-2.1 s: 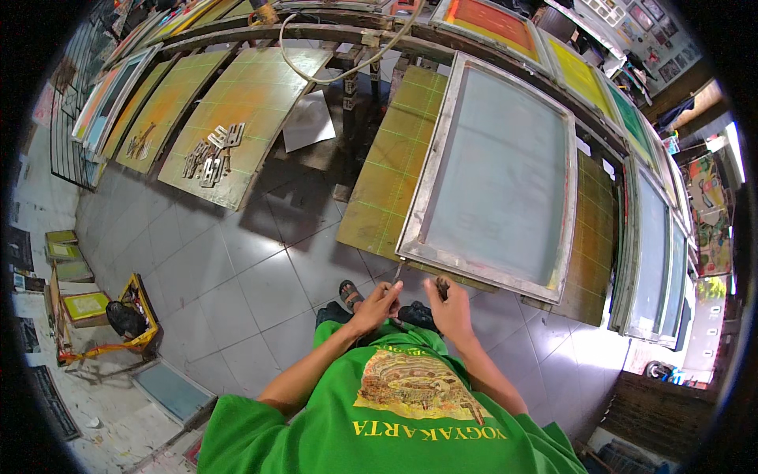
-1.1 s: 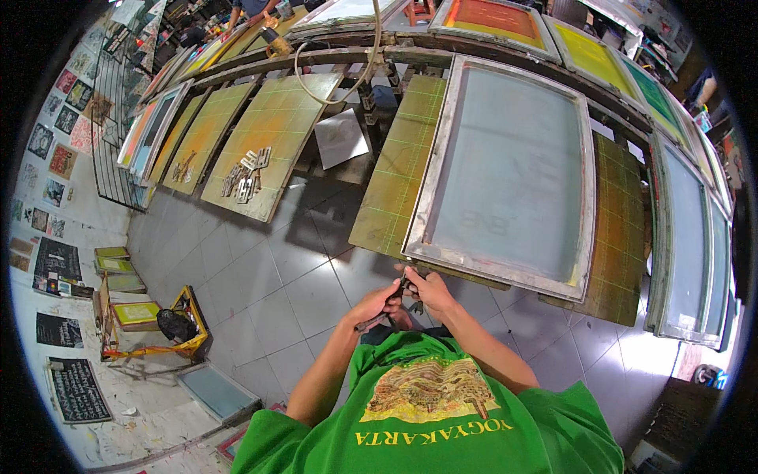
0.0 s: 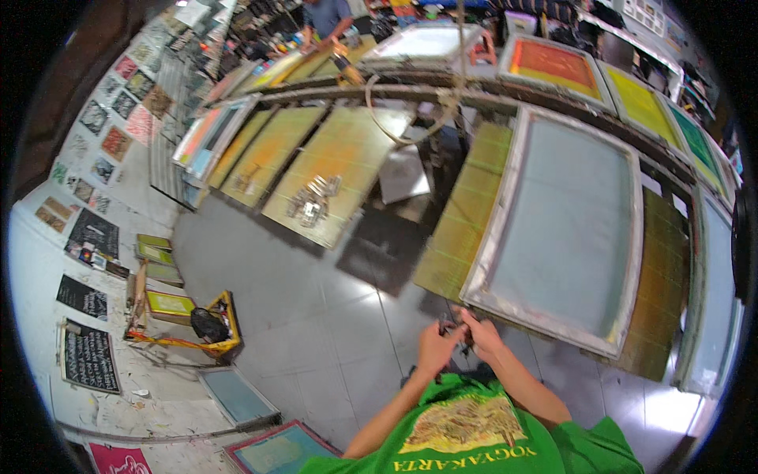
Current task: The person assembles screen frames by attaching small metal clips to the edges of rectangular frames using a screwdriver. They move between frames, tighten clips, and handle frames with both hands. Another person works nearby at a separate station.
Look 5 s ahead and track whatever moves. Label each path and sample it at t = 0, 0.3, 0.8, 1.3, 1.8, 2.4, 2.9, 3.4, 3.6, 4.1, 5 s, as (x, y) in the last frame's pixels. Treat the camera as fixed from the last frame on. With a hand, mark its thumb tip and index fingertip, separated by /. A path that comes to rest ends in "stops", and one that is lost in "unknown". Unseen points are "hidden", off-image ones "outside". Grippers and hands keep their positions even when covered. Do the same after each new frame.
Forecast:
metal screwdriver: (448, 326) (446, 326) (452, 327) (448, 326) (450, 322) (452, 319) (451, 318) (464, 320) (465, 321) (458, 321) (454, 325)
right hand: (464, 310)/(453, 311) (463, 310)/(456, 315) (461, 311)/(456, 316) (453, 311)/(456, 323) (461, 311)/(459, 317) (466, 310)/(459, 313) (470, 310)/(462, 311) (475, 312)/(473, 319) (475, 316)/(469, 321) (470, 311)/(468, 320) (466, 310)/(460, 313)

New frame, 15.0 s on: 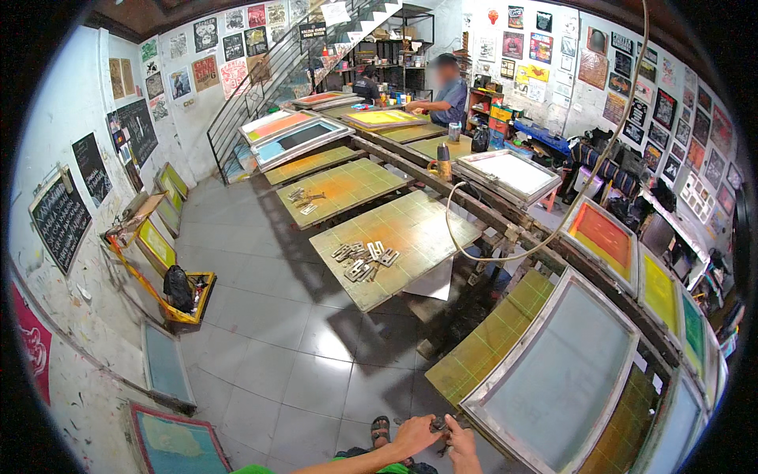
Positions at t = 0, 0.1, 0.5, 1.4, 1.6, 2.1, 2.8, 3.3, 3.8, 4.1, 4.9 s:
left hand: (447, 430)/(432, 419) (446, 429)/(433, 418) (444, 425)/(433, 433) (447, 426)/(437, 433) (446, 419)/(436, 438) (446, 430)/(437, 430) (446, 422)/(440, 434) (447, 422)/(432, 431) (446, 429)/(436, 430) (446, 427)/(434, 435) (443, 427)/(433, 429)

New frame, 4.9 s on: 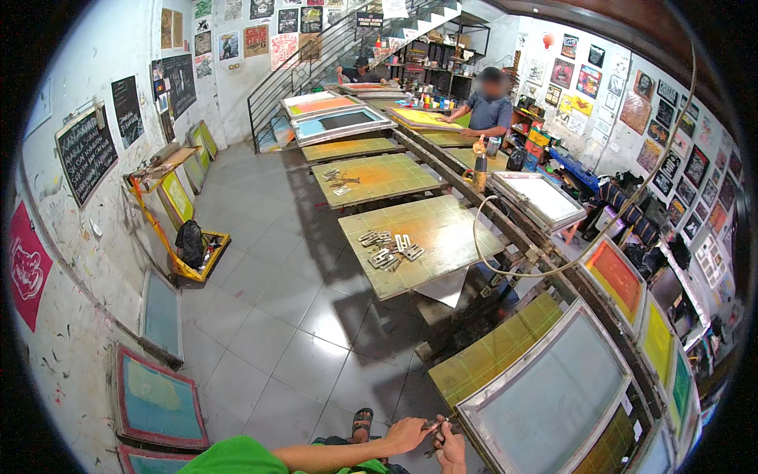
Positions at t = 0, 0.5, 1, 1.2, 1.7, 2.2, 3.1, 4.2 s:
metal screwdriver: (430, 425) (424, 423) (426, 422) (425, 425) (355, 362) (385, 397) (457, 466) outside
small dark metal wrench: (434, 448) (429, 445) (431, 448) (428, 447) (426, 462) (439, 471) outside outside
left hand: (436, 426)/(425, 426) (439, 429)/(427, 430) (438, 428)/(421, 437) (439, 430)/(418, 436) (376, 346)/(365, 360) (380, 245)/(374, 245) (477, 457)/(477, 467) outside
right hand: (447, 422)/(438, 421) (441, 418)/(435, 423) (441, 421)/(436, 424) (436, 417)/(431, 426) (432, 438)/(425, 440) (446, 460)/(435, 464) outside outside

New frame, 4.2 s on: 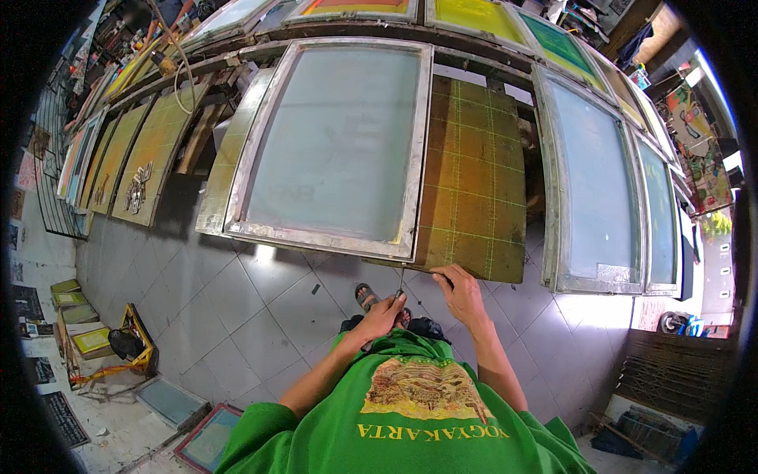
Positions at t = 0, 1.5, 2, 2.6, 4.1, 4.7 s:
metal screwdriver: (394, 301) (400, 299) (403, 300) (405, 288) (399, 284) (392, 282)
small dark metal wrench: (444, 280) (435, 271) (420, 267) hidden (409, 283) (412, 290)
left hand: (402, 296)/(398, 311) (405, 283)/(402, 305) (408, 283)/(405, 307) (407, 300)/(417, 290) (407, 284)/(397, 288) (409, 285)/(393, 284)
right hand: (438, 277)/(438, 271) (437, 273)/(439, 266) (429, 269)/(434, 265) (385, 288)/(385, 285) (406, 267)/(408, 276) (403, 267)/(410, 274)

